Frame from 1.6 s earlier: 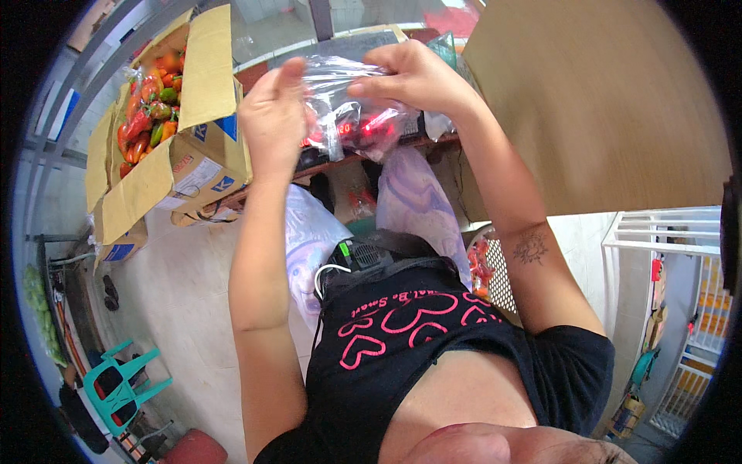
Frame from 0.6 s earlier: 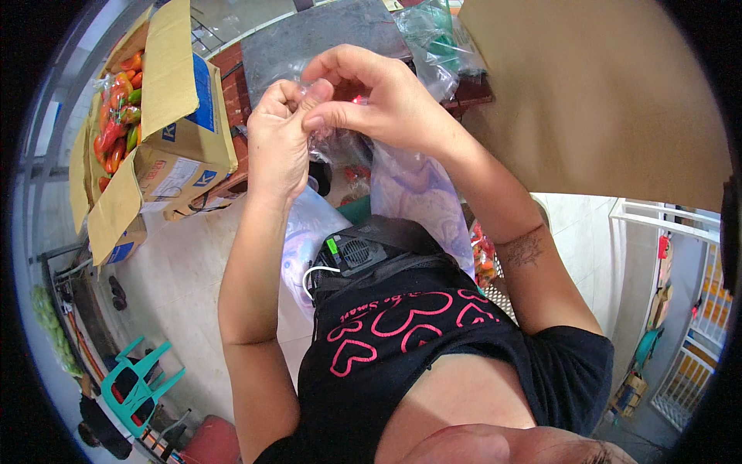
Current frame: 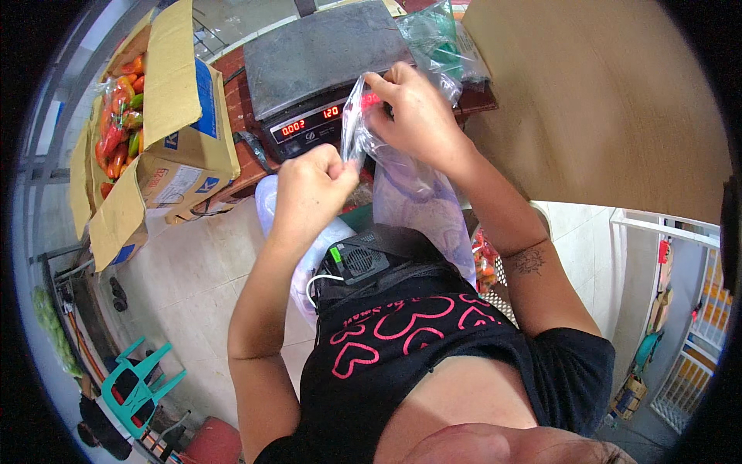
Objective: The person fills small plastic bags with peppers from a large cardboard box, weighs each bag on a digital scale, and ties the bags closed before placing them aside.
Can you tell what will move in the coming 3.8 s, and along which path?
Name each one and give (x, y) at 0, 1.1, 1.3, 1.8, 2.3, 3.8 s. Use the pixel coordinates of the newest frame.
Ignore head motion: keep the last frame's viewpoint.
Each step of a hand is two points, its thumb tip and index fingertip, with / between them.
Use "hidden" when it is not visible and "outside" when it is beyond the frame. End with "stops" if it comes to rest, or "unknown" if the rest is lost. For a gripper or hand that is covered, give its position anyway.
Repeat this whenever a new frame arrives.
clear plastic bag: (362, 130) (308, 178) (293, 171) (237, 147) (60, 196) (115, 134)
left hand: (351, 162)/(330, 180) (271, 232)/(252, 259) (261, 241)/(244, 262) (211, 172)/(222, 176) unknown
right hand: (374, 109)/(371, 86) (386, 165)/(339, 122) (392, 179)/(332, 119) (139, 142)/(136, 142) (183, 148)/(184, 143) (95, 123)/(105, 117)

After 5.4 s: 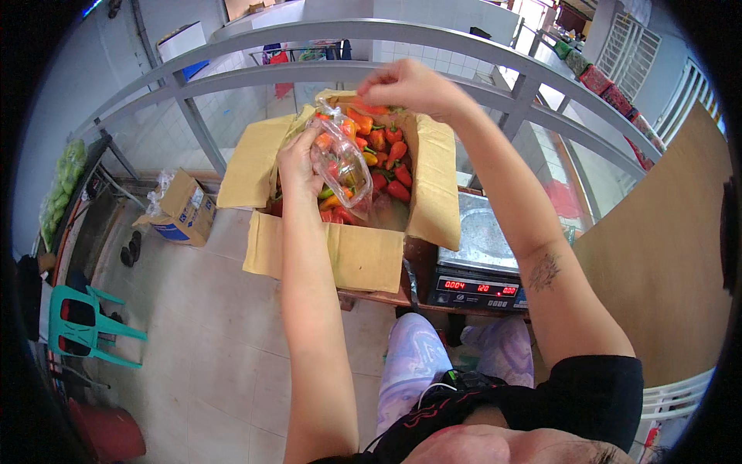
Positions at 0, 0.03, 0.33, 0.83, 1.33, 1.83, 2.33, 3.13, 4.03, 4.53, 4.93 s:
clear plastic bag: (345, 174) (346, 174) (364, 188) (347, 169) (349, 173) (385, 153) (524, 142) (521, 205) (511, 218) stops
orange-red pepper: (369, 106) (363, 111) (354, 167) hidden hidden hidden hidden hidden hidden hidden hidden
handful of red-orange peppers: hidden hidden hidden hidden hidden (434, 58) (580, 117) (553, 203) hidden hidden hidden
left hand: (316, 125)/(324, 125) (317, 126)/(324, 125) (317, 138)/(319, 143) (307, 126)/(311, 123) (312, 125)/(316, 126) (380, 59)/(380, 67) (573, 37)/(573, 47) (544, 156)/(533, 162) (518, 192)/(490, 194) (520, 189)/(489, 205) (501, 235)/(490, 250)
right hand: (369, 116)/(368, 113) (361, 105)/(358, 104) (336, 168)/(337, 160) (361, 115)/(355, 110) (402, 157)/(392, 150) (442, 54)/(429, 55) (577, 89)/(576, 108) (563, 189)/(560, 178) (560, 179)/(560, 179) (528, 147)/(523, 145) (373, 217)/(376, 208)

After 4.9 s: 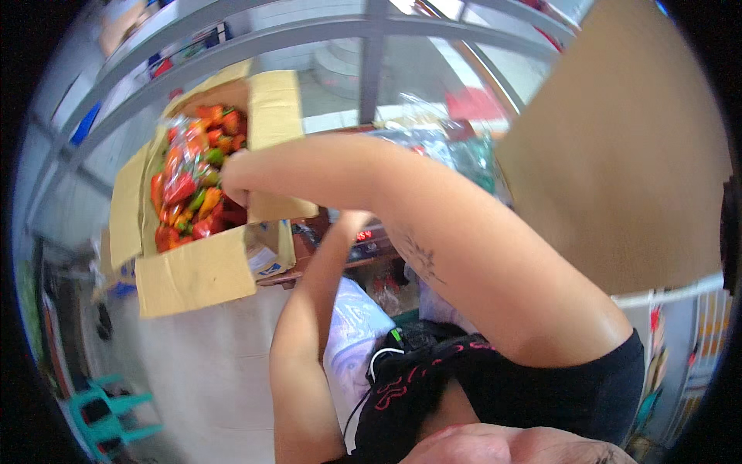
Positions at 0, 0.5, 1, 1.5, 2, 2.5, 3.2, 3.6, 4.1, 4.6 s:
clear plastic bag: (412, 135) (412, 135) (412, 135) (410, 158) (405, 159) (402, 166) (411, 148) (413, 152) (415, 155) (465, 168)
long red pepper: hidden hidden (225, 99) (429, 121) (433, 125) (442, 149) (410, 145) hidden hidden hidden
left hand: (385, 170)/(381, 189) (385, 186)/(384, 208) (383, 157)/(377, 184) (419, 95)/(403, 120) (417, 96)/(389, 114) (419, 143)/(409, 135) (426, 91)/(418, 95) (434, 108)/(423, 110) (446, 111)/(439, 103) (479, 163)/(479, 139)
right hand: (247, 205)/(250, 192) (230, 233)/(232, 228) (246, 86)/(231, 66) (441, 110)/(437, 104) (443, 119)/(438, 112) (454, 139)/(451, 132) (474, 120)/(471, 107) (468, 168)/(480, 139) (398, 142)/(400, 119) (449, 48)/(435, 55)

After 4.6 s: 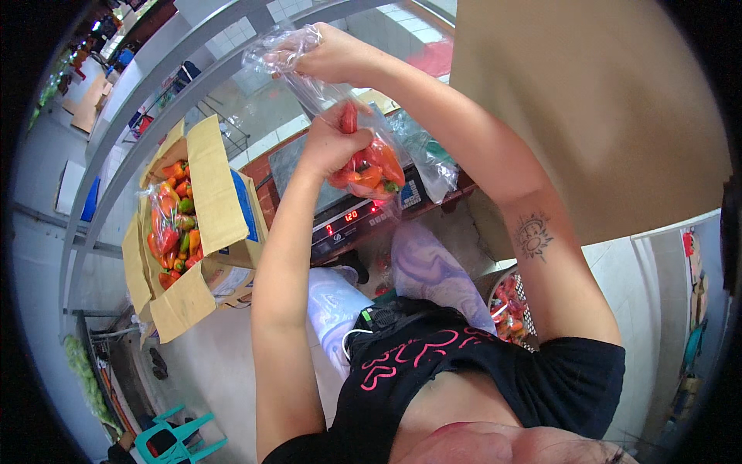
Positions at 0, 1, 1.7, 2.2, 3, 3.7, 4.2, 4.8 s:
clear plastic bag: (359, 148) (363, 69) (363, 269) (391, 323) (405, 241) (441, 230) (456, 221) (515, 318)
left hand: (375, 137)/(371, 112) (407, 110)/(414, 117) (348, 183)/(352, 192) (398, 233)/(398, 235) (364, 197)/(369, 192) (428, 201)/(428, 194) (459, 166)/(452, 173) (490, 247)/(484, 242)
right hand: (267, 62)/(271, 69) (426, 155)/(422, 184) (368, 180)/(364, 186) (388, 210)/(382, 217) (375, 206)/(381, 186) (432, 176)/(446, 173) (463, 190)/(456, 192) (518, 316)/(525, 315)

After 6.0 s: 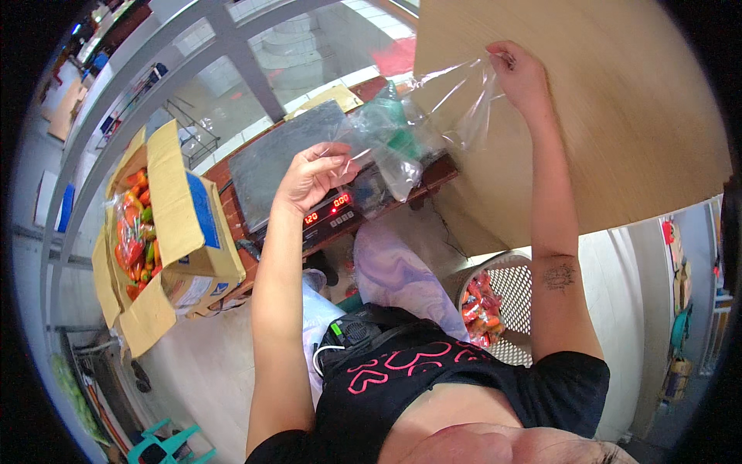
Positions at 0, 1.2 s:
clear plastic bag: (423, 114) (313, 161)
left hand: (339, 160)/(346, 149) (232, 208)/(248, 220)
right hand: (494, 55)/(492, 48) (411, 73)/(427, 87)

